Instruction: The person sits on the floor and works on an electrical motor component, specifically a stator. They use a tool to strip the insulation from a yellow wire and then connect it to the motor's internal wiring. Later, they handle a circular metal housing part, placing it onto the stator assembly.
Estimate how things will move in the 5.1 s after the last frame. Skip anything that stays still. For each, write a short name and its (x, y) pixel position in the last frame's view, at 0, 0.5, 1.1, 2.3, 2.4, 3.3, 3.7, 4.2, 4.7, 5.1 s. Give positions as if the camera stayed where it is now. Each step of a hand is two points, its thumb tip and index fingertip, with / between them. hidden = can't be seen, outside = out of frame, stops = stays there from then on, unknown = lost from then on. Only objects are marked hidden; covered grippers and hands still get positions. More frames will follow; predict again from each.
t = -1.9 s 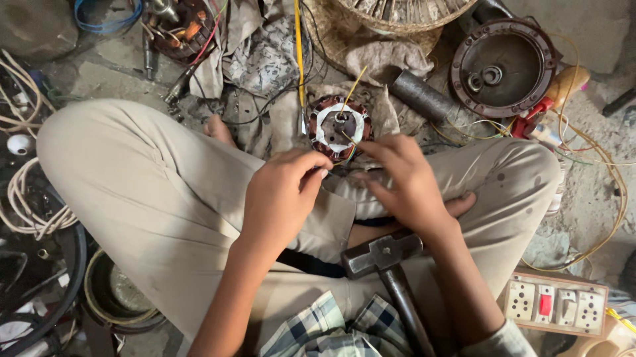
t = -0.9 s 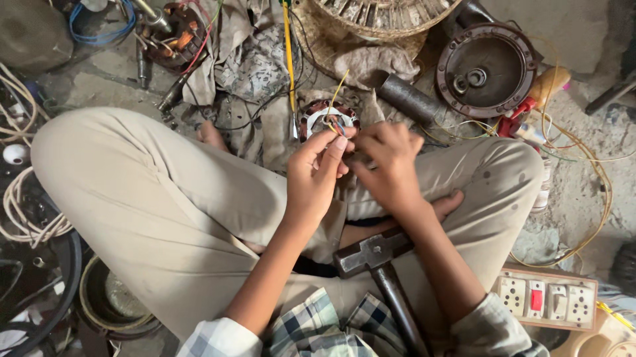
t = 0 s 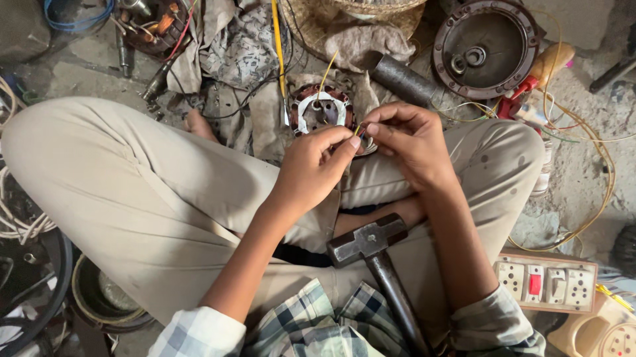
thin yellow wire: (326, 77) (328, 76) (329, 77) (334, 76) (332, 71) (329, 76) (339, 70) (336, 73) stops
left hand: (357, 141)/(354, 143) (354, 141)/(352, 139) (352, 140)/(352, 138) (351, 128)/(350, 116) (355, 132)/(353, 125) (355, 139)/(357, 138) (346, 133)/(343, 133) (343, 137)/(347, 139) (352, 140)/(351, 139) (353, 142)/(353, 138)
right hand: (372, 128)/(371, 120) (370, 131)/(371, 122) (372, 124)/(371, 120) (378, 131)/(382, 124) (377, 130)/(380, 122) (368, 143)/(369, 136) (367, 139)/(368, 115) (354, 149)/(354, 124) (361, 141)/(357, 126) (366, 139)/(362, 127)

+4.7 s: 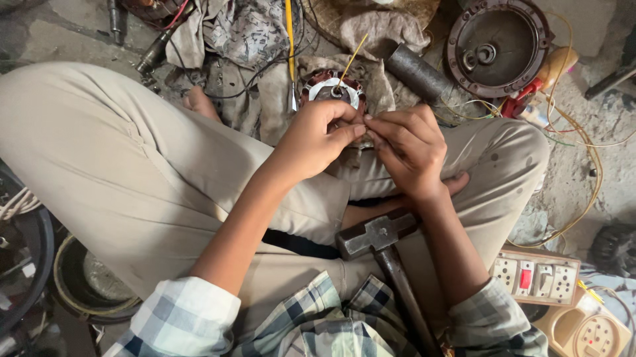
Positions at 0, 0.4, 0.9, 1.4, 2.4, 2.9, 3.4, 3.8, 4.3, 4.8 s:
motor stator with copper windings and coloured leads: (332, 92) (330, 93) (330, 93) (334, 100) (321, 94) (317, 94) (317, 96) (319, 94) stops
thin yellow wire: (352, 60) (349, 59) (350, 58) (358, 69) (338, 61) stops
right hand: (372, 133)/(372, 118) (378, 131)/(376, 118) (374, 132)/(374, 121) (374, 126)/(370, 120) (378, 140)/(365, 117) (370, 134)/(368, 118) (368, 130)/(374, 122) (371, 126)/(368, 132) (379, 137)/(381, 111) (379, 133)/(378, 122)

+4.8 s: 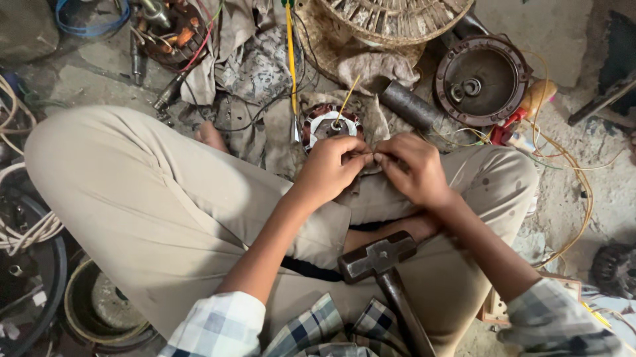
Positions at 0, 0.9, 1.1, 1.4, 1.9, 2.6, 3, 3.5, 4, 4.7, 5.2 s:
left hand: (369, 160)/(366, 155) (362, 158)/(361, 154) (360, 157)/(359, 150) (362, 157)/(360, 153) (363, 157)/(361, 152) (363, 157)/(360, 153) (360, 154)/(358, 150) (360, 159)/(358, 153) (360, 158)/(358, 155) (358, 153)/(356, 149) (358, 153)/(356, 148)
right hand: (384, 161)/(382, 151) (379, 159)/(379, 153) (377, 150)/(378, 165) (377, 165)/(378, 148) (382, 147)/(377, 155) (380, 153)/(375, 156) (376, 159)/(375, 142) (375, 151)/(378, 161) (376, 167)/(376, 154) (371, 154)/(372, 138) (371, 157)/(370, 141)

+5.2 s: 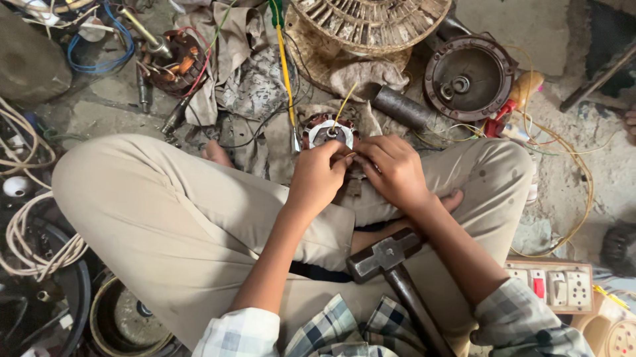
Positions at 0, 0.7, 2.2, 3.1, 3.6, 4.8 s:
thin yellow wire: (344, 105) (335, 101) (327, 90) (321, 84) (316, 81) (323, 72)
left hand: (350, 159)/(348, 155) (378, 179)/(372, 164) (322, 105)/(321, 104) (316, 98)/(314, 97) (313, 99)/(311, 95) (315, 105)/(319, 93)
right hand: (363, 162)/(360, 147) (383, 162)/(385, 158) (362, 159)/(361, 145) (340, 159)/(341, 144) (340, 153)/(340, 144) (340, 152)/(347, 146)

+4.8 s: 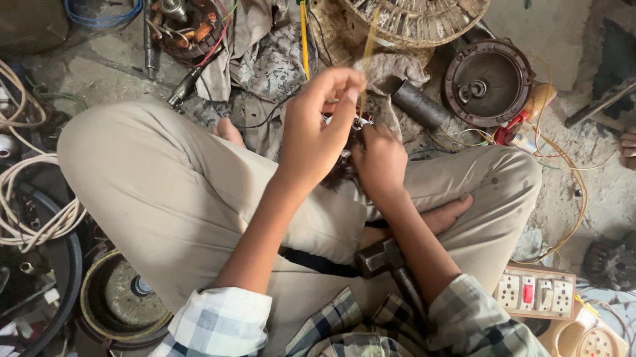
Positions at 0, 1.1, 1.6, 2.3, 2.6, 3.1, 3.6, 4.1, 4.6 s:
motor stator with copper windings and coloured leads: (357, 134) (356, 135) (359, 138) (360, 137) (360, 137) (360, 140) (358, 136) (359, 134) (363, 121)
thin yellow wire: (367, 60) (374, 102) (367, 98) (362, 85) (367, 89) (356, 86) (353, 85) (379, 136) (400, 175)
left hand: (353, 94)/(359, 81) (353, 113)/(355, 108) (360, 110)/(354, 108) (361, 106)/(355, 103) (361, 109)/(354, 107) (364, 106)/(356, 102) (365, 106)/(359, 103) (378, 133)/(376, 118) (364, 128)/(364, 121)
right hand: (358, 145)/(366, 140) (363, 152)/(369, 142) (368, 158)/(376, 149) (367, 157)/(371, 146) (361, 152)/(368, 145) (367, 150)/(372, 142) (360, 152)/(365, 142) (349, 147)/(352, 139) (351, 145)/(359, 135)

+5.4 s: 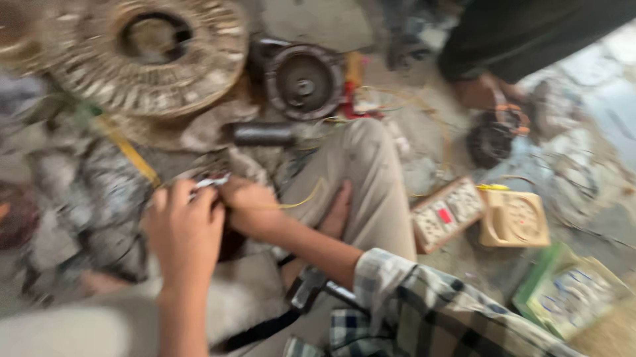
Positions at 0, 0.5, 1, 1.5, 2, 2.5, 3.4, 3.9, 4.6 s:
motor stator with copper windings and coloured leads: (213, 190) (207, 202) (206, 203) (202, 202) (207, 207) (201, 209) (218, 201) stops
thin yellow wire: (281, 206) (207, 224) (200, 268) (207, 262) (209, 261) (203, 267) (156, 259) (232, 252) (221, 258)
left hand: (219, 208)/(210, 198) (190, 206)/(182, 204) (182, 205)/(176, 206) (173, 205)/(165, 206) (171, 205)/(162, 206) (161, 205)/(148, 205) (148, 200)/(136, 199) (201, 210)/(186, 206) (180, 203)/(174, 198)
right hand: (228, 205)/(220, 190) (231, 207)/(230, 196) (230, 213)/(227, 206) (228, 206)/(227, 197) (236, 212)/(232, 198) (240, 212)/(235, 194) (239, 211)/(229, 198) (244, 213)/(226, 193) (234, 215)/(221, 198)

